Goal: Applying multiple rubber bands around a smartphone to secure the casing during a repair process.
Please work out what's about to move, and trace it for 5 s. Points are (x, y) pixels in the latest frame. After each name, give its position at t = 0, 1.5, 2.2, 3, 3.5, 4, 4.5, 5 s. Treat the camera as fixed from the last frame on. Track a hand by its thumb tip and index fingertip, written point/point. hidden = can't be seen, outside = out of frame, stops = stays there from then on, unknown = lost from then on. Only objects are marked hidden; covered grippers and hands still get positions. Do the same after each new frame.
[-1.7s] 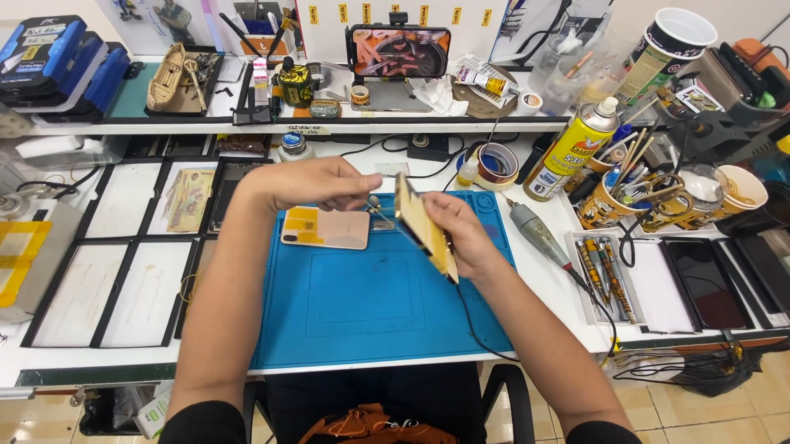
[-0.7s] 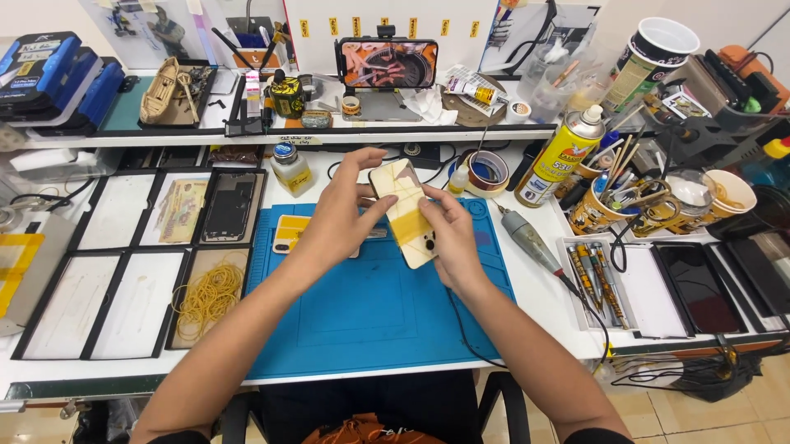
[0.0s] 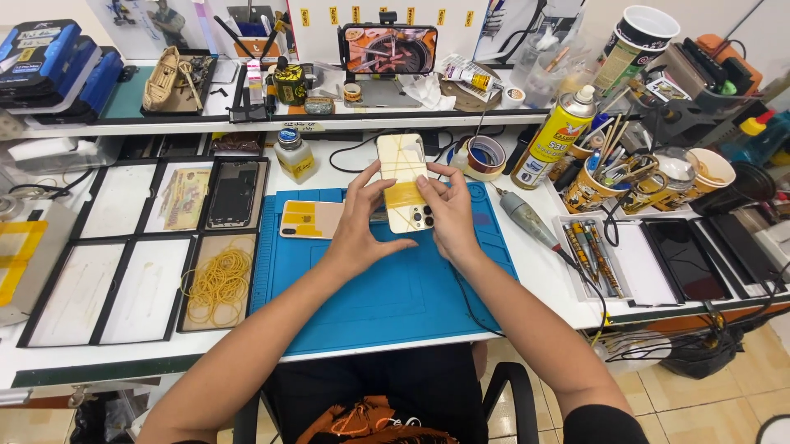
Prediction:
gold smartphone wrapped in rubber bands: (405, 184) (404, 183) (405, 185) (407, 185) (406, 185) (405, 202) (392, 222) (393, 216)
left hand: (416, 241)/(392, 181) (408, 235)/(373, 195) (407, 235)/(372, 200) (409, 237)/(372, 203) (410, 236)/(375, 200) (349, 246)/(344, 207) (227, 274)/(225, 273) (196, 272)/(201, 263)
right hand: (421, 178)/(427, 166) (418, 180)/(434, 166) (419, 179)/(433, 175) (418, 179)/(434, 179) (416, 179)/(433, 178) (406, 187)/(424, 179) (396, 209)/(397, 198) (402, 206)/(401, 187)

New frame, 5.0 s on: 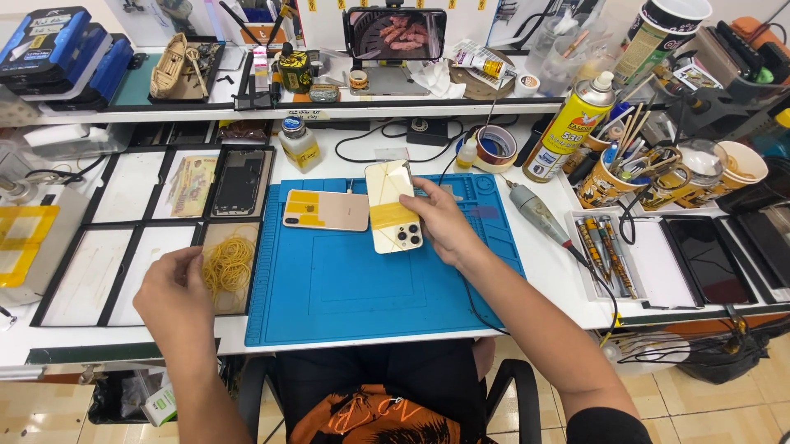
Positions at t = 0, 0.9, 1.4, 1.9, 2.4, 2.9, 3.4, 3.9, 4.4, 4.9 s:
gold smartphone wrapped in rubber bands: (394, 207) (394, 203) (381, 245) (381, 246) (388, 226) (410, 218) (402, 230) (398, 199) stops
yellow rubber band: (205, 257) (201, 243) (326, 188) (370, 201) (362, 192) (370, 204) (390, 219) (391, 189) stops
left hand: (194, 259)/(200, 250) (194, 244)/(196, 239) (328, 184)/(328, 166) (371, 187)/(372, 182) (357, 185)/(353, 184) (359, 172)/(356, 215) (379, 202)/(382, 203) (368, 188)/(367, 174) (376, 195)/(360, 181) (376, 199)/(365, 190)
right hand: (402, 197)/(404, 178) (403, 191)/(397, 185) (384, 222)/(372, 189) (379, 223)/(368, 206) (393, 201)/(387, 197) (408, 189)/(401, 191) (403, 201)/(397, 200) (414, 177)/(407, 163) (413, 177)/(417, 164) (414, 179)/(420, 171)

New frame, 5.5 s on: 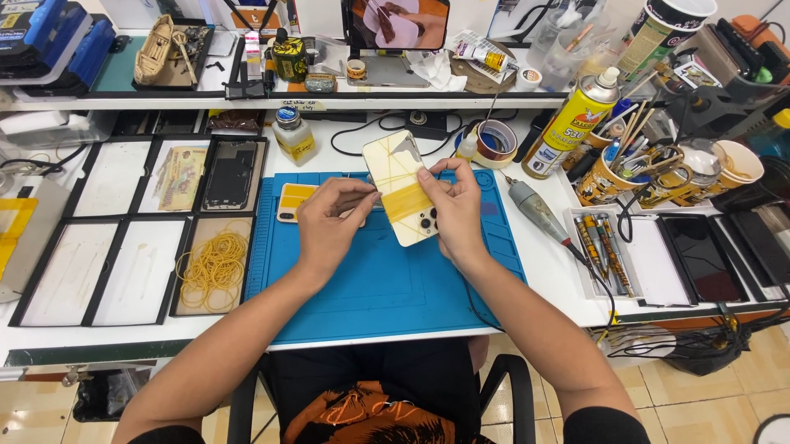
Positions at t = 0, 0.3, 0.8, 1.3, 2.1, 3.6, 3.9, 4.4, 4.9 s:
gold smartphone wrapped in rubber bands: (401, 187) (401, 187) (402, 184) (406, 181) (406, 180) (400, 202) (398, 204) (395, 206) (386, 219)
yellow rubber band: hidden hidden hidden hidden hidden (204, 256) (195, 257) (192, 267) (197, 251)
left hand: (377, 197)/(374, 190) (383, 200)/(376, 189) (387, 207)/(378, 190) (412, 242)/(392, 191) (410, 240)/(370, 211) (203, 253)/(200, 254) (196, 251)/(195, 253) (193, 251)/(194, 255) (205, 238)/(203, 234)
right hand: (422, 169)/(431, 170) (422, 169)/(430, 172) (425, 166)/(433, 172) (425, 164)/(432, 168) (424, 166)/(433, 168) (410, 181)/(407, 181) (407, 182)/(405, 183) (403, 186)/(401, 185) (395, 197)/(389, 185)

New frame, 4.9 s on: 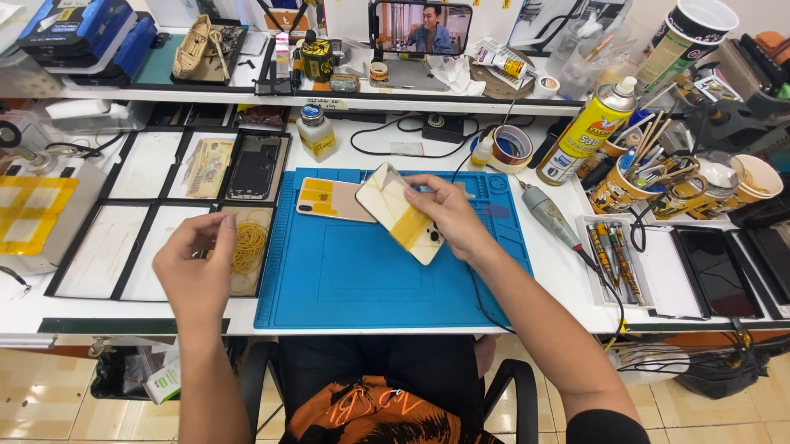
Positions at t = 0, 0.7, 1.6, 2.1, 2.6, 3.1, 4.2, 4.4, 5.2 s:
gold smartphone wrapped in rubber bands: (400, 213) (400, 236) (410, 268) (407, 232) (414, 199) (402, 195) stops
yellow rubber band: (222, 231) (389, 194) (392, 234) (392, 222) (403, 184) (393, 178) (397, 181) stops
left hand: (230, 219)/(229, 215) (386, 181)/(391, 185) (393, 209)/(393, 237) (388, 207)/(394, 199) (388, 203)/(387, 188) (375, 181)/(360, 165) (380, 192)/(372, 185) (381, 192)/(374, 186) (384, 197)/(378, 190)
right hand: (409, 192)/(404, 181) (396, 212)/(393, 206) (399, 244)/(396, 242) (400, 203)/(394, 201) (424, 175)/(418, 165) (419, 182)/(421, 163) (423, 177)/(429, 172) (423, 177)/(431, 173) (432, 175)/(438, 176)

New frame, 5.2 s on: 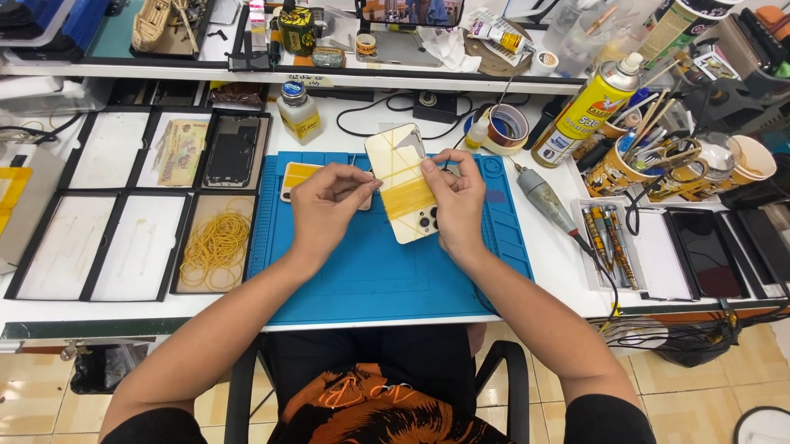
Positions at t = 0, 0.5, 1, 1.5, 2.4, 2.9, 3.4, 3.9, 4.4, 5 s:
gold smartphone wrapped in rubber bands: (402, 183) (405, 172) (406, 178) (407, 174) (405, 171) (406, 170) (422, 167) (410, 186) (396, 239) (407, 204)
yellow rubber band: hidden hidden hidden hidden hidden hidden hidden (200, 238) (366, 184) (373, 186)
left hand: (378, 185)/(372, 178) (414, 234)/(394, 164) (412, 239)/(395, 180) (411, 228)/(382, 178) (409, 229)/(371, 197) (406, 229)/(370, 200) (263, 210)/(246, 191) (197, 235)/(195, 234) (362, 183)/(377, 170) (366, 182)/(374, 192)
right hand: (429, 160)/(436, 161) (430, 159)/(440, 156) (462, 162)/(445, 173) (438, 162)/(443, 157) (439, 159)/(442, 161) (437, 159)/(442, 162) (439, 152)/(431, 148) (422, 165)/(417, 165) (390, 214)/(377, 169) (407, 180)/(402, 175)

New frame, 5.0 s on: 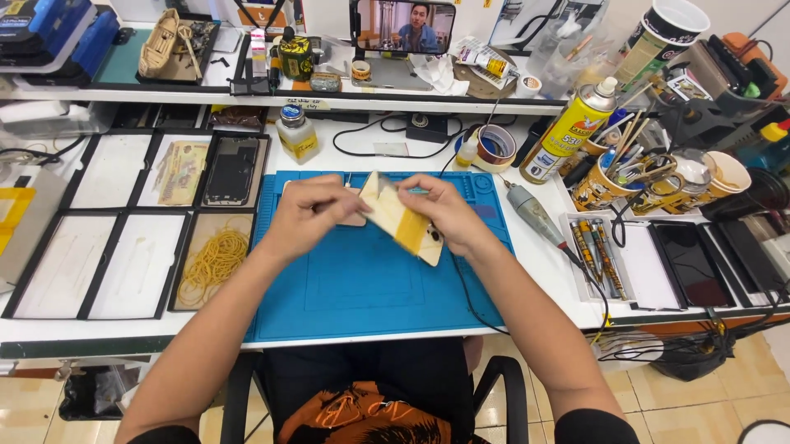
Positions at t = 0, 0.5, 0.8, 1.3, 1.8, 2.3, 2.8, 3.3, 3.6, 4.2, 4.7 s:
gold smartphone wrapped in rubber bands: (401, 218) (392, 279) (404, 216) (396, 191) (405, 190) (406, 191) (404, 189) (406, 188) (405, 187) (414, 192) (406, 204)
yellow rubber band: (368, 201) (367, 247) (394, 203) (393, 176) (401, 176) (402, 178) hidden hidden hidden hidden hidden
left hand: (361, 197)/(369, 206) (375, 205)/(370, 237) (383, 216)/(386, 195) (367, 194)/(340, 167) (407, 254)/(378, 194) (407, 251)/(372, 209) (407, 250)/(370, 214) (406, 247)/(370, 217) (403, 246)/(370, 218) (251, 231)/(240, 218) (215, 266)/(207, 269)
right hand: (400, 195)/(395, 191) (372, 251)/(370, 247) (405, 189)/(399, 181) (414, 185)/(425, 164) (426, 178)/(439, 166) (426, 178)/(439, 171) (427, 175)/(440, 173) (428, 176)/(440, 175) (426, 176)/(441, 177) (422, 175)/(425, 165) (414, 183)/(406, 181)

